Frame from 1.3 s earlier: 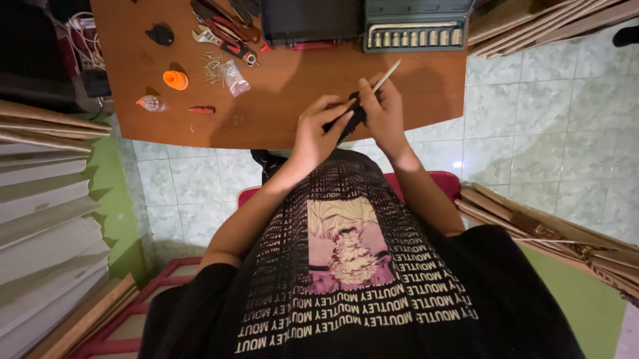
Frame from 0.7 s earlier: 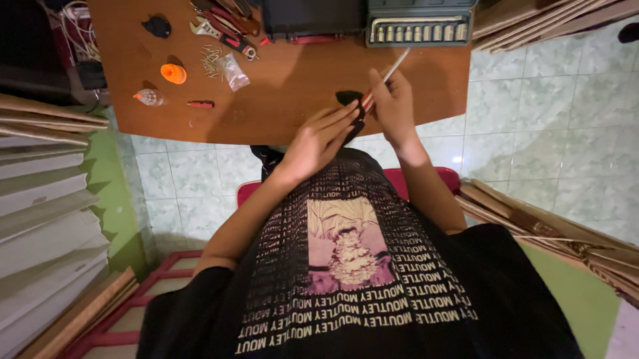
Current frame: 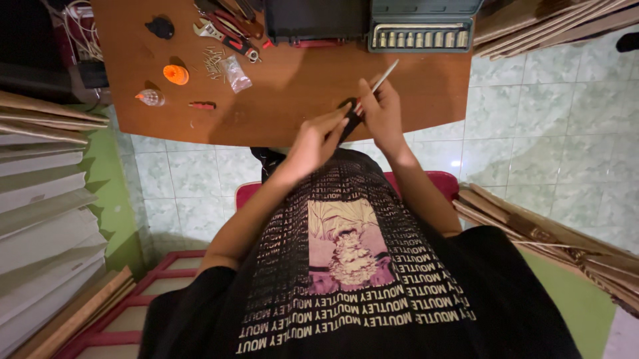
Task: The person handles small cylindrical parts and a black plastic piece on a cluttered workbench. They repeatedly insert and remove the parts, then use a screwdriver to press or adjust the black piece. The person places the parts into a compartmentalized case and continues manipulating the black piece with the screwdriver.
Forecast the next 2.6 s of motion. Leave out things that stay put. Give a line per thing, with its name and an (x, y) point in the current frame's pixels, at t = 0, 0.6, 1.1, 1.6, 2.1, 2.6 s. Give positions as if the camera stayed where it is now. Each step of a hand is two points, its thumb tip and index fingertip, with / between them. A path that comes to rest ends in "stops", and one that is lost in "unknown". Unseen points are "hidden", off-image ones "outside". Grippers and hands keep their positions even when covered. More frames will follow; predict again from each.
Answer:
screwdriver with stars-and-stripes handle: (368, 95) (378, 87) (373, 85) (354, 61) (321, 18) (320, 3)
small black cloth: (348, 118) (331, 126) (315, 111) stops
left hand: (345, 124)/(348, 108) (323, 122)/(323, 120) (312, 105)/(309, 105) (341, 95)/(340, 78) (323, 55)/(316, 43) (328, 39)/(312, 15)
right hand: (363, 81)/(364, 94) (389, 61)/(386, 72) (378, 60)/(381, 74) (351, 40)/(356, 52) (318, 30)/(326, 27) (315, 15)/(322, 19)

